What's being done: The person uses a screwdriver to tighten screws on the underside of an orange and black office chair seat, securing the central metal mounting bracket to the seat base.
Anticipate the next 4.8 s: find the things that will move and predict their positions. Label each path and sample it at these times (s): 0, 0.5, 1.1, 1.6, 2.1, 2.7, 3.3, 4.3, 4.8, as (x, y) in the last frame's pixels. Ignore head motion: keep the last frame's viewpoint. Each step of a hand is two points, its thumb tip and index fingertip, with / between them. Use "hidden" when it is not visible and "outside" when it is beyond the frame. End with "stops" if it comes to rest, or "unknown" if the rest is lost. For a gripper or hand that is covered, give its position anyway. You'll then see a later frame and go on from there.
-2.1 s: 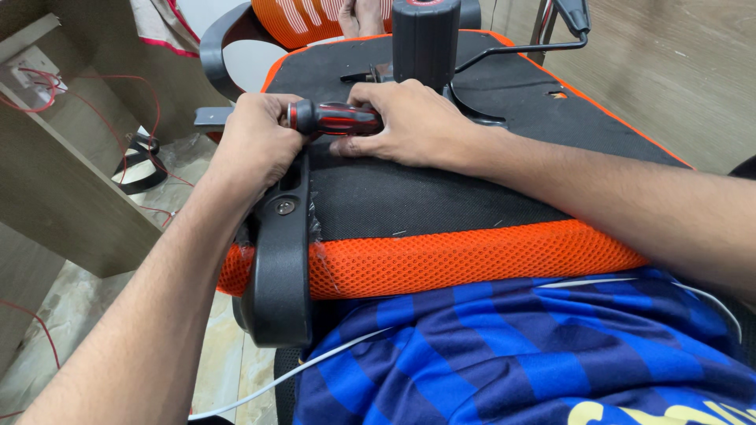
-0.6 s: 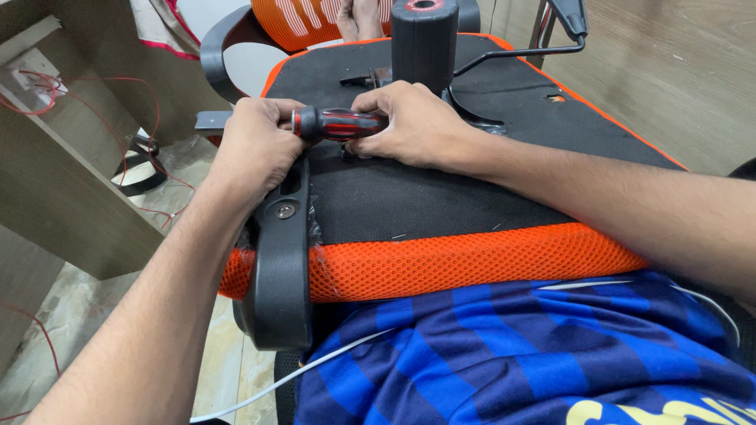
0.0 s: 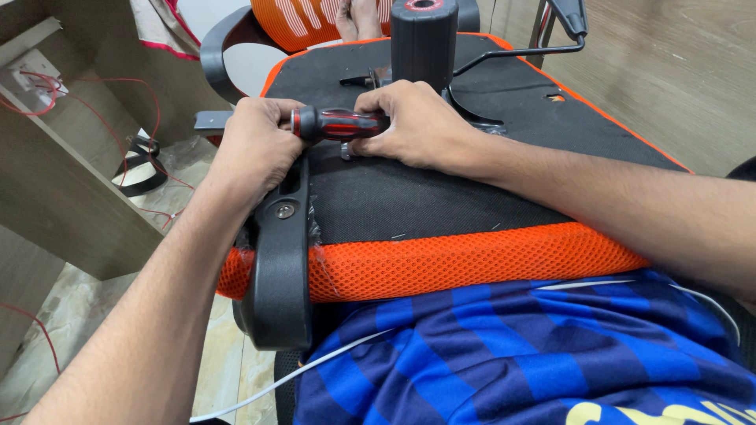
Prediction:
right hand: (353, 155)/(362, 134) (354, 153)/(354, 128) (342, 159)/(352, 118) (340, 157)/(365, 138) (343, 153)/(366, 140) (345, 156)/(359, 136) (346, 158)/(371, 137) (344, 159)/(358, 139) (346, 159)/(367, 139)

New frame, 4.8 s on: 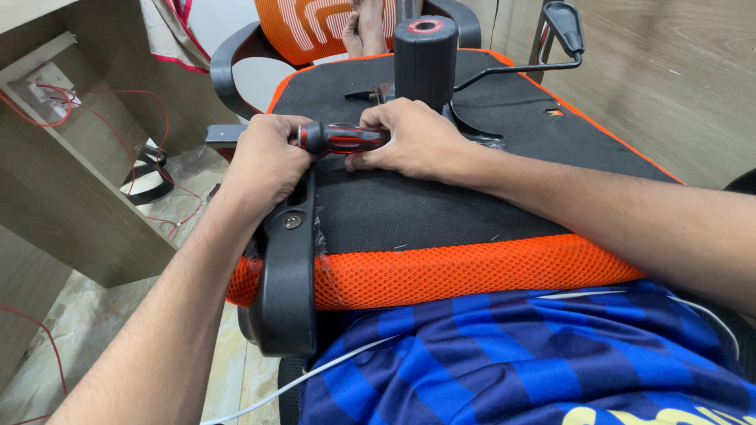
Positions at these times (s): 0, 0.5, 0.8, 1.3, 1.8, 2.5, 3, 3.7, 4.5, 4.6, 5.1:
right hand: (350, 171)/(370, 151) (350, 171)/(373, 156) (353, 168)/(358, 153) (353, 169)/(363, 154) (348, 170)/(366, 149) (349, 168)/(360, 151) (347, 169)/(357, 151) (352, 167)/(353, 149) (356, 167)/(361, 152) (354, 169)/(372, 151) (346, 170)/(343, 141)

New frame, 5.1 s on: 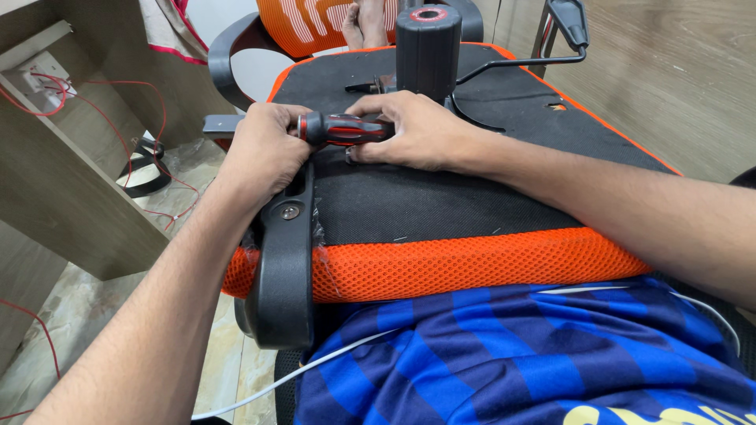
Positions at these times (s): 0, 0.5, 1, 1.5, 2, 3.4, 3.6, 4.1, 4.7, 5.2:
red and black screwdriver: (327, 129) (326, 128) (326, 127) (370, 37) (358, 49) (320, 43) (329, 40) (324, 51) (330, 48) (334, 41)
left hand: (317, 141)/(324, 126) (317, 142)/(323, 124) (316, 140)/(323, 126) (343, 129)/(338, 124) (334, 143)/(350, 131) (365, 138)/(345, 138) stops
right hand: (348, 162)/(345, 132) (352, 161)/(361, 142) (354, 161)/(360, 137) outside/(345, 16) (354, 7)/(346, 14) (310, 66)/(310, 28) (315, 55)/(303, 21) (314, 79)/(333, 38) (319, 78)/(343, 43) (322, 55)/(342, 42)

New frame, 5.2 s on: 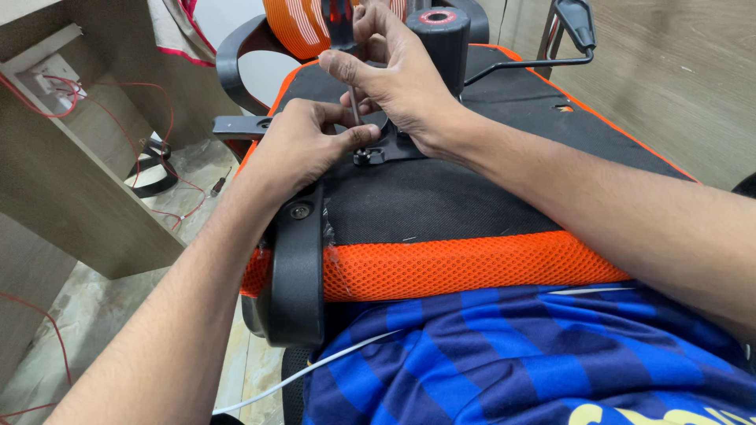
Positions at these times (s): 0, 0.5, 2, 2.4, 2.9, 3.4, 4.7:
right hand: (331, 61)/(350, 47) (345, 45)/(334, 32) (331, 68)/(349, 43) (340, 51)/(330, 34) (338, 54)/(337, 20) (348, 52)/(334, 43) (343, 59)/(321, 49)

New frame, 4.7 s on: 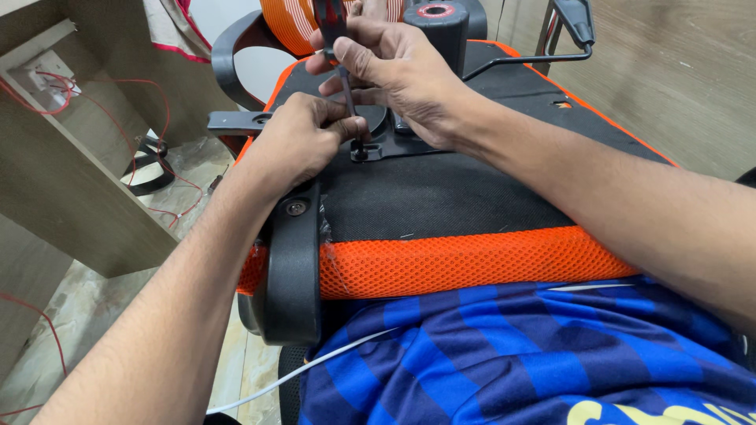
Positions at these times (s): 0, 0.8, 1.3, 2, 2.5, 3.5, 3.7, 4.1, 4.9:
red and black screwdriver: (335, 47) (332, 48) (331, 47) (338, 46) (340, 45) (438, 16) (456, 22) (487, 30) (518, 29)
left hand: (363, 125)/(359, 128) (359, 127)/(362, 134) (358, 123)/(362, 136) (360, 126)/(359, 136) (361, 132)/(357, 137) (370, 154)/(361, 147) (370, 153)/(366, 145) (519, 117)/(502, 114) (501, 122)/(486, 123)
right hand: (339, 53)/(317, 42) (340, 63)/(318, 53) (346, 49)/(326, 25) (337, 51)/(319, 34) (332, 55)/(326, 58) outside/(434, 27) outside/(476, 10) outside/(481, 23) (519, 8)/(504, 1)

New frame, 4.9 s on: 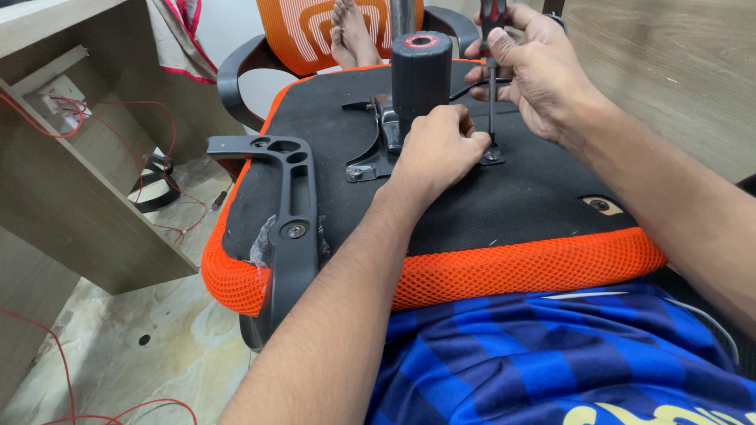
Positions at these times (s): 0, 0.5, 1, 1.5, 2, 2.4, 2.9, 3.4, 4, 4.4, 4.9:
red and black screwdriver: (493, 50) (491, 52) (496, 54) (504, 52) (494, 60) (496, 60) (506, 56) (503, 57) (506, 59) (516, 57) (489, 60)
left hand: (482, 137)/(468, 138) (479, 135)/(469, 140) (479, 136)/(472, 138) (480, 137)/(475, 137) (485, 138)/(479, 137) (498, 142)/(486, 138) (495, 139)/(490, 133) (496, 138)/(489, 130) (498, 141)/(490, 133) (497, 139)/(495, 129) (496, 140)/(488, 134)
right hand: (492, 31)/(479, 25) (493, 40)/(476, 33) (494, 42)/(477, 36) (499, 26)/(492, 32) (494, 23)/(485, 33) (502, 9)/(488, 45) outside/(496, 41) (511, 3)/(488, 24) outside/(509, 15) outside/(517, 21) (482, 27)/(477, 19)

